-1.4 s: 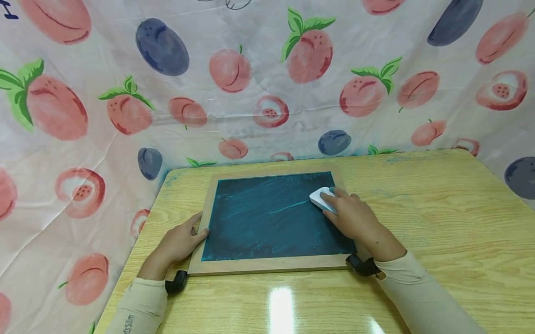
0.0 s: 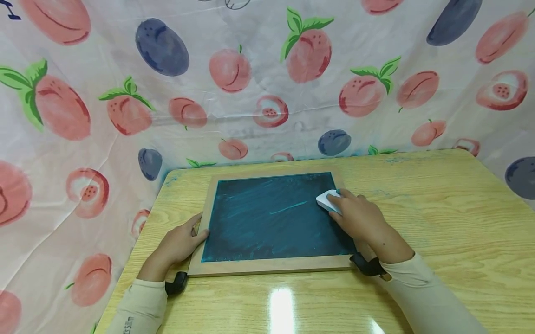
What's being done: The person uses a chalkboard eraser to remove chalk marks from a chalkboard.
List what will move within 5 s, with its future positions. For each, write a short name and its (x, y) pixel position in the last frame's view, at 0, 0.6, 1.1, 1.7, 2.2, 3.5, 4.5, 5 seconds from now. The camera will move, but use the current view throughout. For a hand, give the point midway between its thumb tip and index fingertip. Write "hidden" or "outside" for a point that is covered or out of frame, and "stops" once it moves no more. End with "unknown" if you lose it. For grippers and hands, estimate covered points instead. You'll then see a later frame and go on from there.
white chalkboard eraser: (330, 201) (303, 211) (294, 217) (323, 200) (295, 214) (322, 201) (267, 224) (311, 200)
right hand: (328, 205) (303, 218) (297, 223) (322, 203) (296, 221) (320, 206) (269, 231) (309, 204)

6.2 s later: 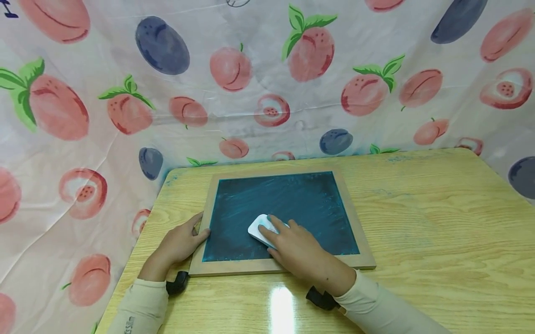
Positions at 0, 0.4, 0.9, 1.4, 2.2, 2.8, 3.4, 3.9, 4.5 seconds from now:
white chalkboard eraser: (264, 230) (286, 215) (323, 204) (341, 197) (311, 217) (338, 210) (306, 236) (333, 220) (337, 216)
right hand: (264, 239) (286, 222) (322, 209) (340, 204) (312, 224) (337, 216) (306, 244) (332, 227) (334, 224)

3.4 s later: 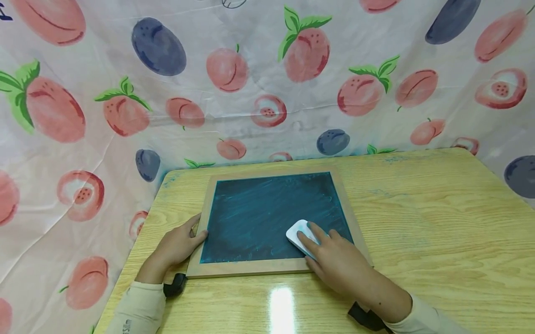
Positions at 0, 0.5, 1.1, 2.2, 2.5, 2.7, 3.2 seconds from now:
white chalkboard eraser: (303, 237) (330, 220) (334, 216) (331, 201) (333, 202) (342, 199) (368, 194)
right hand: (303, 245) (329, 228) (331, 224) (332, 207) (333, 207) (341, 203) (365, 197)

